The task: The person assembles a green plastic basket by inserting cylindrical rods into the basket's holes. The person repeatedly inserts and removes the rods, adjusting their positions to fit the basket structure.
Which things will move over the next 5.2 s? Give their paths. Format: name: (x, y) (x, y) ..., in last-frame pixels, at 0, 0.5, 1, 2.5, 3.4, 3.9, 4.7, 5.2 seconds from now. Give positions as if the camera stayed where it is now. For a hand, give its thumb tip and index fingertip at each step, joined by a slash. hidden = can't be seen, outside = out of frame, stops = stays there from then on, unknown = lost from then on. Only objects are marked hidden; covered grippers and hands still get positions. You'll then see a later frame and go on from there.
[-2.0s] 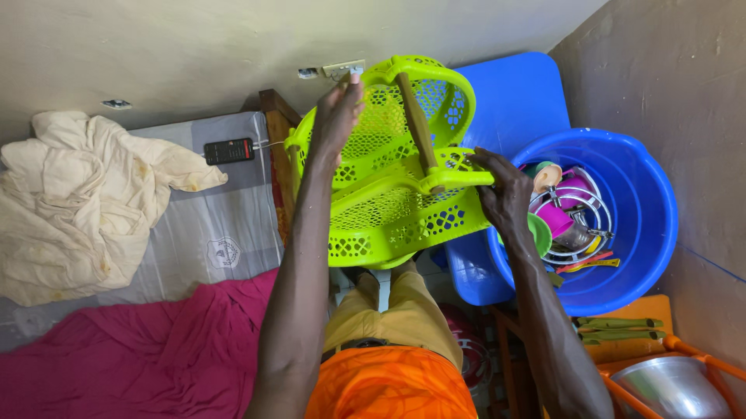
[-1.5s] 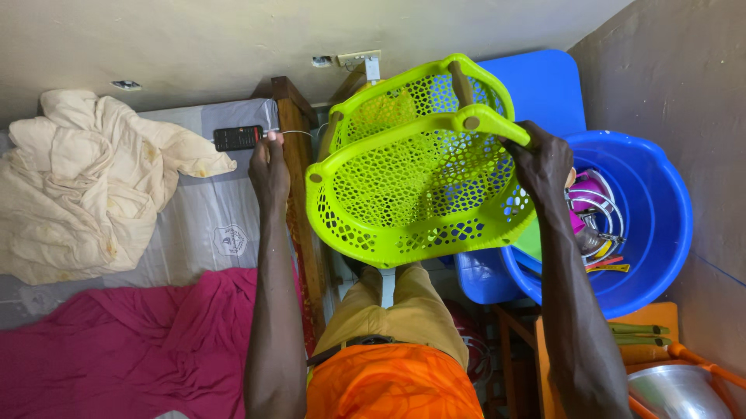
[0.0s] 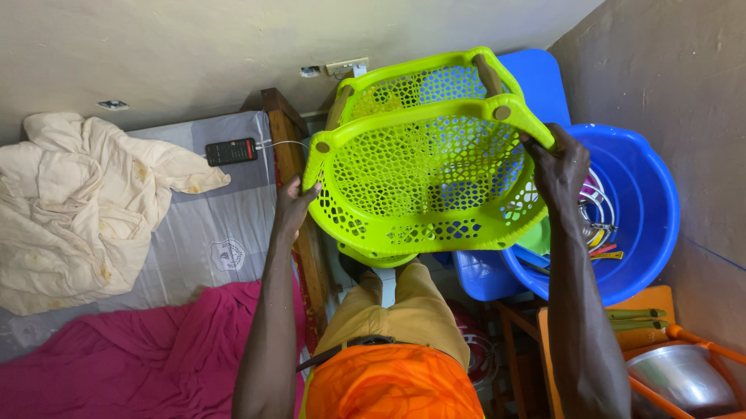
green plastic tiered basket rack: (425, 163) (428, 159) (413, 175) (476, 114) (540, 50) (543, 42) (533, 55) (519, 67)
left hand: (321, 185)/(320, 180) (376, 117)/(376, 111) (442, 142)/(425, 133) (402, 165)/(384, 142) (434, 110)/(425, 96) (456, 96)/(462, 95) (465, 69)/(468, 67) (444, 97)/(447, 95)
right hand: (522, 135)/(534, 129) (485, 173)/(498, 153) (452, 203)/(469, 179) (534, 97)/(552, 88) (509, 50)/(513, 29) (448, 63)/(467, 35) (562, 115)/(557, 109) (536, 127)/(533, 127)

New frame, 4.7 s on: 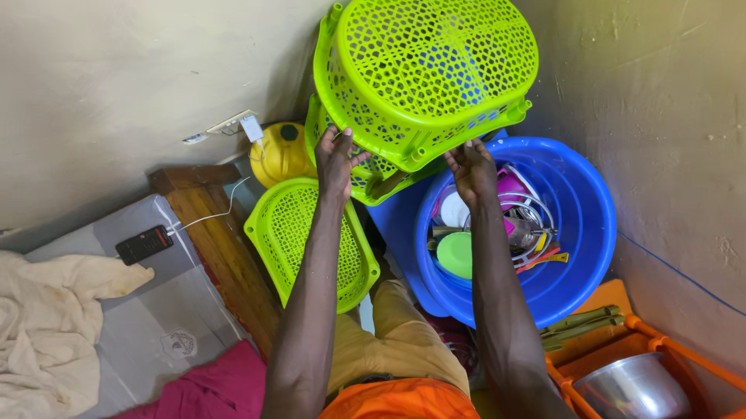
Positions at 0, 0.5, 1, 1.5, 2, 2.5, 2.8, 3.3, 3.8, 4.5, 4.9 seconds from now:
green plastic tiered basket rack: (425, 81) (428, 81) (422, 78) (442, 163) stops
left hand: (350, 128)/(355, 123) (347, 146)/(350, 140) (356, 170)/(350, 162) (320, 204)/(320, 207) (275, 271)/(270, 262) (240, 316)/(244, 307) (236, 321)/(242, 312) (268, 321)/(275, 307) (354, 312)/(360, 299) (466, 279)/(467, 270) (473, 277)/(474, 271)
right hand: (468, 143)/(463, 136) (451, 149)/(449, 148) (452, 142)/(453, 143) (356, 191)/(354, 196) (321, 239)/(321, 239) (295, 282)/(297, 281) (298, 288)/(300, 288) (323, 309)/(322, 304) (417, 312)/(412, 307) (525, 291)/(519, 288) (522, 291)/(529, 285)

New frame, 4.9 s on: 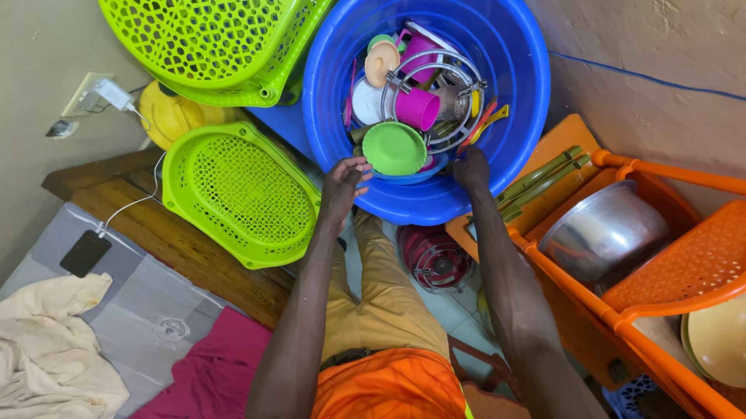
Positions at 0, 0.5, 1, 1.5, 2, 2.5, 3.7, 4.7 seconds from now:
olive plastic rod: hidden hidden (460, 142) (278, 159) (132, 205) (140, 215) outside outside
left hand: (359, 167)/(365, 160) (359, 171)/(364, 163) (357, 185)/(362, 172) (291, 222)/(284, 191) (97, 264)/(107, 236) (71, 268)/(85, 249) (102, 53)/(120, 47) outside
right hand: (456, 159)/(465, 149) (447, 168)/(457, 163) (433, 152)/(448, 143) (226, 224)/(234, 188) (122, 296)/(113, 251) (141, 303)/(157, 281) (27, 14)/outside outside

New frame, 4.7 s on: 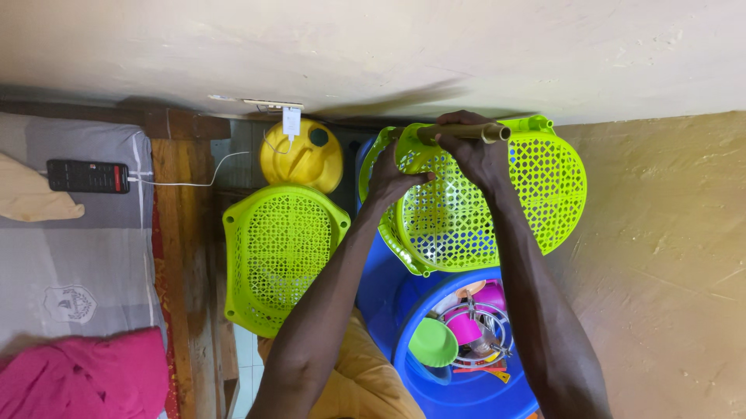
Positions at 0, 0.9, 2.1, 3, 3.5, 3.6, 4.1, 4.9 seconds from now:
left hand: (436, 179)/(412, 138) (436, 180)/(418, 143) (430, 175)/(398, 136) (432, 188)/(398, 145) stops
right hand: (438, 138)/(441, 122) (429, 134)/(432, 124) (425, 134)/(430, 120) (425, 125)/(438, 119) (423, 124)/(432, 122) (423, 127)/(431, 124) (430, 137)/(432, 123) (428, 138)/(431, 124)

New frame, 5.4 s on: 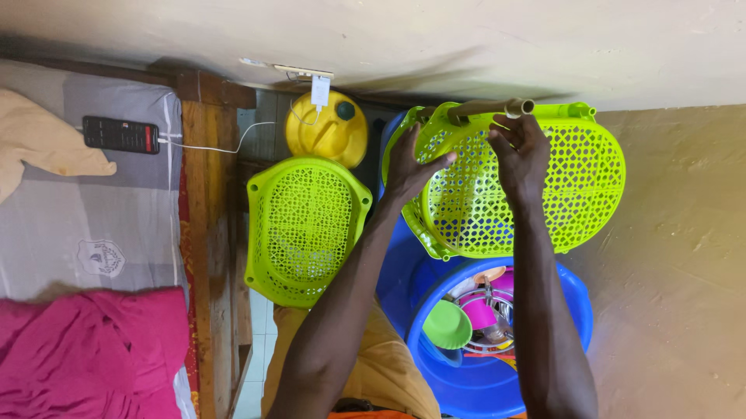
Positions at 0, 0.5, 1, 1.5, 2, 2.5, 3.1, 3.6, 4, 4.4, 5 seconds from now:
olive plastic rod: (492, 109) (459, 201) stops
olive plastic rod: hidden outside outside outside outside outside outside outside (431, 374) (401, 396) (370, 376)
olive plastic rod: hidden outside outside outside outside outside outside (507, 410) (409, 355) (363, 339) (341, 324)
left hand: (452, 158)/(417, 123) (393, 216)/(384, 210) (360, 345)/(367, 327) outside outside outside outside outside outside (363, 409)/(373, 403) (349, 418)/(357, 403)
right hand: (492, 135)/(504, 114) (471, 265)/(475, 240) (410, 402)/(415, 387) outside outside outside outside outside outside outside outside

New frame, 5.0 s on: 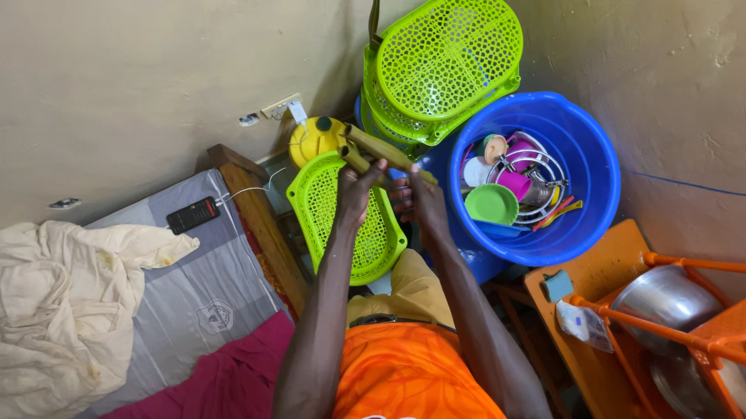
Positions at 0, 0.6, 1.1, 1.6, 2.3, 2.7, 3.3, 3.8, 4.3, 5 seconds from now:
olive plastic rod: (390, 154) (481, 127) (462, 122) (449, 118) stops
olive plastic rod: (365, 166) (383, 168) (394, 153) (397, 154) (401, 157) (400, 155) (385, 166) (372, 144) (385, 140) (482, 45)
left hand: (383, 163)/(383, 156) (391, 141)/(391, 139) (411, 125)/(400, 133) (411, 123)/(401, 130) (412, 122)/(409, 133) (411, 122)/(408, 130) (389, 134)/(384, 137) (348, 117)/(364, 118) (367, 127)/(348, 119) (444, 37)/(422, 20)
right hand: (414, 168)/(398, 183) (482, 117)/(485, 116) (450, 116)/(460, 116) (437, 117)/(447, 113) (435, 116)/(443, 114) (437, 114)/(444, 113) (424, 153)/(430, 159) (398, 158)/(402, 150) (416, 148)/(420, 137) (518, 2)/(511, 8)

